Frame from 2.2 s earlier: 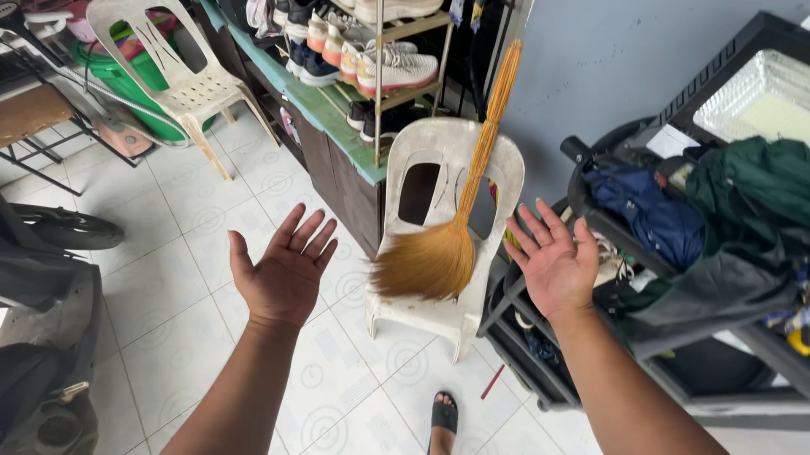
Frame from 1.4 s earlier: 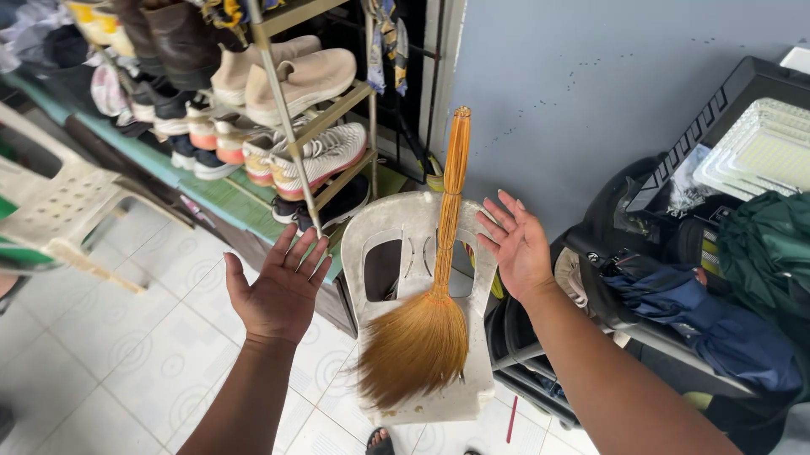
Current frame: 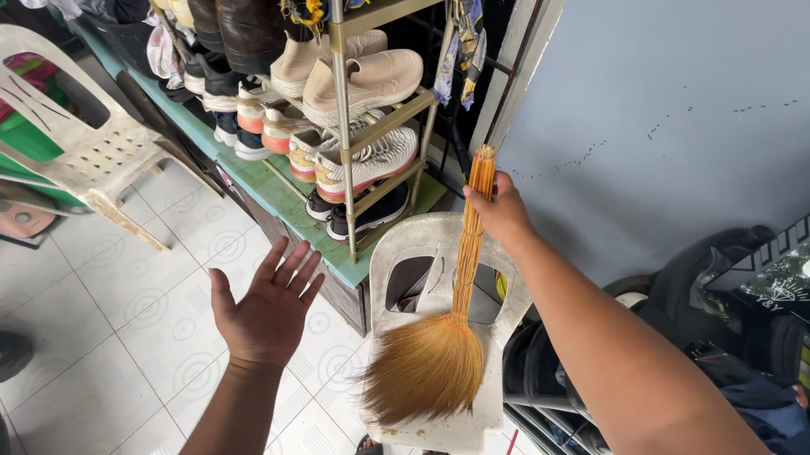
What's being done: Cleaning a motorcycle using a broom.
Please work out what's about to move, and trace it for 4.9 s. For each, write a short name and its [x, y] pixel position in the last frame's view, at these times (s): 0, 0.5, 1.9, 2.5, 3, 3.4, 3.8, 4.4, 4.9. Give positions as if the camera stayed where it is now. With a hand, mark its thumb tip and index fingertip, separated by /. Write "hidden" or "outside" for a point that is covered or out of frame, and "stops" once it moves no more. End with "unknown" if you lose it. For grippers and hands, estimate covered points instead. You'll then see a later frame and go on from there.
straw broom: [462, 301] [449, 332] outside outside outside [6, 396] [36, 439] outside outside
left hand: [212, 268]/[289, 241] [141, 353]/[234, 296] outside outside outside outside outside unknown
right hand: [465, 189]/[484, 178] [441, 262]/[465, 247] outside outside outside [26, 454]/[16, 423] outside outside outside

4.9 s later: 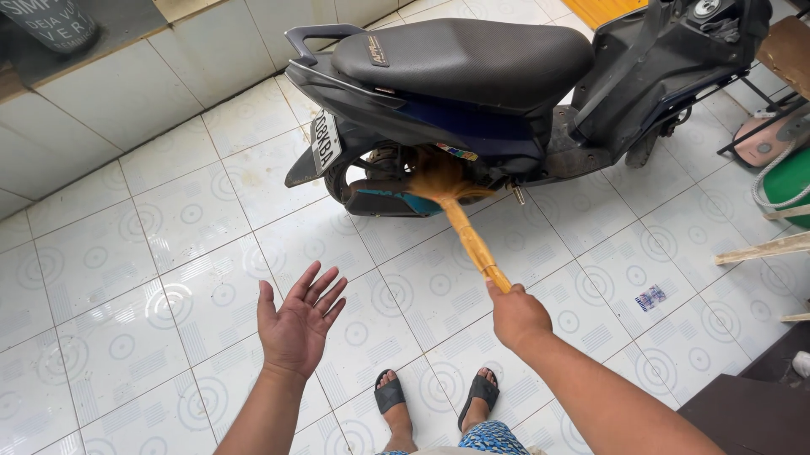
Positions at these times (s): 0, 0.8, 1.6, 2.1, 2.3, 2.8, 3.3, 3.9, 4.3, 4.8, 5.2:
straw broom: [461, 225] [428, 206] [490, 239] [410, 252] [541, 261] [437, 232] [510, 240] [522, 231] [551, 244] [580, 249] [495, 234]
left hand: [263, 283]/[321, 263] [256, 290]/[314, 270] [255, 292]/[314, 272] [254, 279]/[315, 261] [248, 278]/[309, 262] [267, 280]/[325, 266] [384, 306]/[421, 288] [433, 306]/[461, 289] [437, 297]/[465, 281] [428, 297]/[457, 279] [426, 296]/[456, 279]
right hand: [506, 305]/[495, 274] [512, 315]/[514, 274] [505, 335]/[520, 299] [473, 341]/[481, 314] [531, 315]/[533, 313] [494, 315]/[502, 292] [564, 325]/[565, 291] [566, 306]/[565, 282] [556, 290]/[559, 281] [575, 295]/[578, 291] [560, 299]/[556, 279]

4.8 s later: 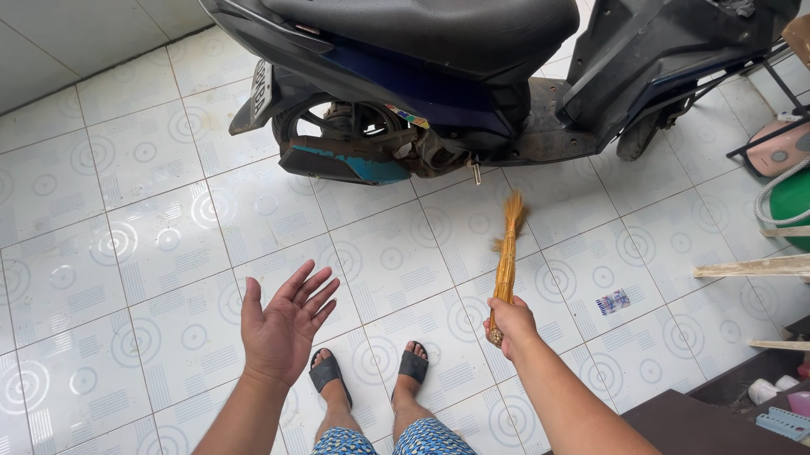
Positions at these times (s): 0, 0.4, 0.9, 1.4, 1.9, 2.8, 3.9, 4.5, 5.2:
straw broom: [509, 250] [398, 219] [489, 238] [463, 239] [323, 244] [388, 285] [302, 226] [223, 204] [115, 143]
left hand: [248, 279]/[315, 264] [245, 278]/[312, 263] [216, 291]/[289, 269] [109, 284]/[202, 264] [2, 316]/[110, 295] [169, 307]/[255, 289] outside/[44, 282] outside/[43, 240] outside/[3, 153]
right hand: [489, 301]/[500, 297] [452, 304]/[462, 280] [468, 291]/[483, 288] [451, 325]/[474, 312] [336, 353]/[369, 314] [426, 391]/[449, 357] [323, 317]/[335, 313] [262, 264]/[262, 281] [128, 229]/[175, 209]

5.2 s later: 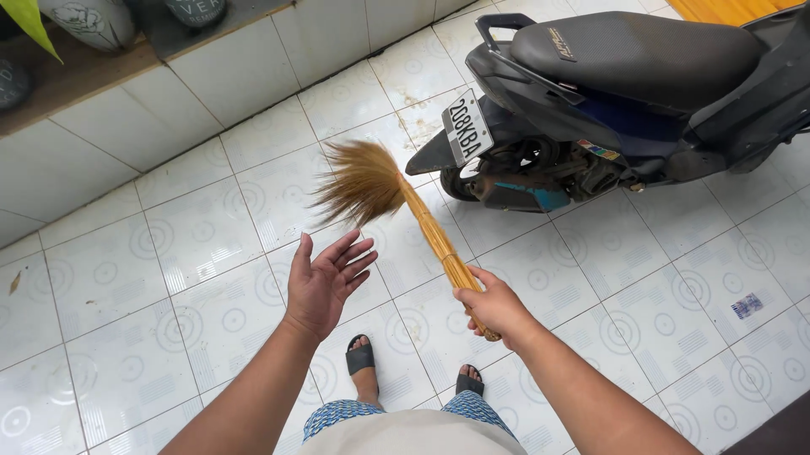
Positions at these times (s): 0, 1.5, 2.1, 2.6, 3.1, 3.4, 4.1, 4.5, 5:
straw broom: [419, 211] [378, 131] [407, 187] [408, 192] [375, 133] [381, 178] [368, 172] [452, 166] [455, 197]
left hand: [303, 235]/[361, 232] [204, 229]/[268, 230] [197, 222]/[260, 228] [203, 208]/[268, 216] [183, 217]/[248, 224] [188, 221]/[250, 225] [185, 202]/[247, 209] [244, 161]/[299, 175] [311, 149]/[352, 175]
right hand: [455, 292]/[465, 268] [400, 248]/[414, 210] [429, 303]/[442, 262] [385, 296]/[419, 275] [383, 267]/[412, 228] [379, 261]/[407, 237] [385, 249]/[407, 232] [435, 277]/[470, 253] [415, 319]/[455, 306]

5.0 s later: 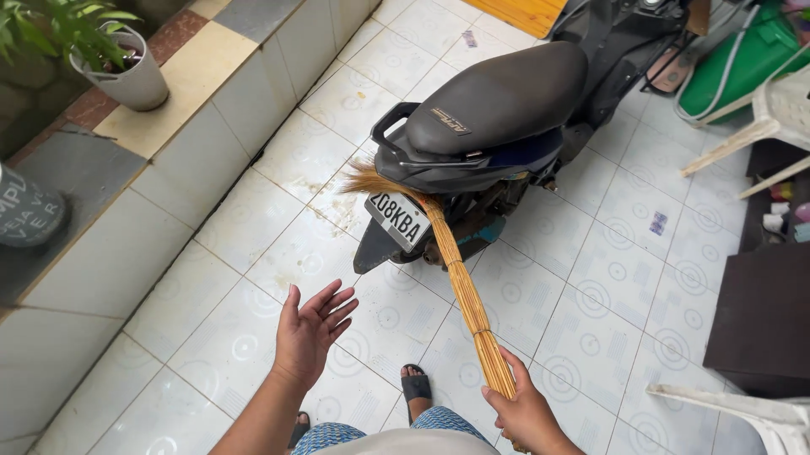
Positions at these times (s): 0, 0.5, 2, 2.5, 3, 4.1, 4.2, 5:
straw broom: [447, 243] [468, 255] [329, 211] [293, 308] [268, 260] [292, 221] [293, 241] [257, 233]
left hand: [292, 286]/[343, 281] [197, 245]/[265, 251] [69, 275]/[179, 274] [21, 237]/[114, 254] [46, 224]/[135, 245] [41, 223]/[128, 245] [37, 225]/[125, 244] [59, 175]/[144, 199]
right hand: [482, 387]/[504, 348] [413, 399]/[463, 374] [342, 385]/[372, 325] [269, 410]/[309, 369] [253, 353]/[289, 312] [260, 306]/[303, 281] [262, 313]/[305, 292] [236, 303]/[283, 299]

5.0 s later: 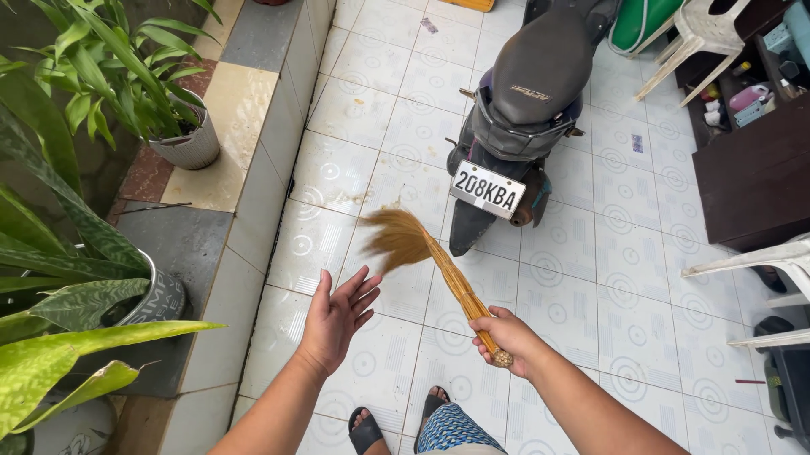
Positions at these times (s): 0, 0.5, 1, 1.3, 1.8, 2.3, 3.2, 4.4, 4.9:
straw broom: [443, 262] [424, 162] [395, 105] [366, 102] [383, 63] [405, 62] [423, 40] [416, 87] [423, 79]
left hand: [324, 271]/[369, 267] [252, 188]/[303, 190] [411, 163]/[401, 167] [355, 148]/[345, 142] [317, 85]/[334, 79] [333, 60]/[360, 60] [363, 20]/[387, 29] [372, 61]/[391, 74] [387, 73]/[391, 79]
right hand: [473, 324]/[489, 308] [444, 211]/[440, 218] [407, 164]/[402, 177] [442, 108]/[441, 127] [424, 117]/[426, 129] [420, 110]/[421, 120] [436, 75]/[437, 87] [401, 86]/[399, 100] [396, 96]/[393, 112]

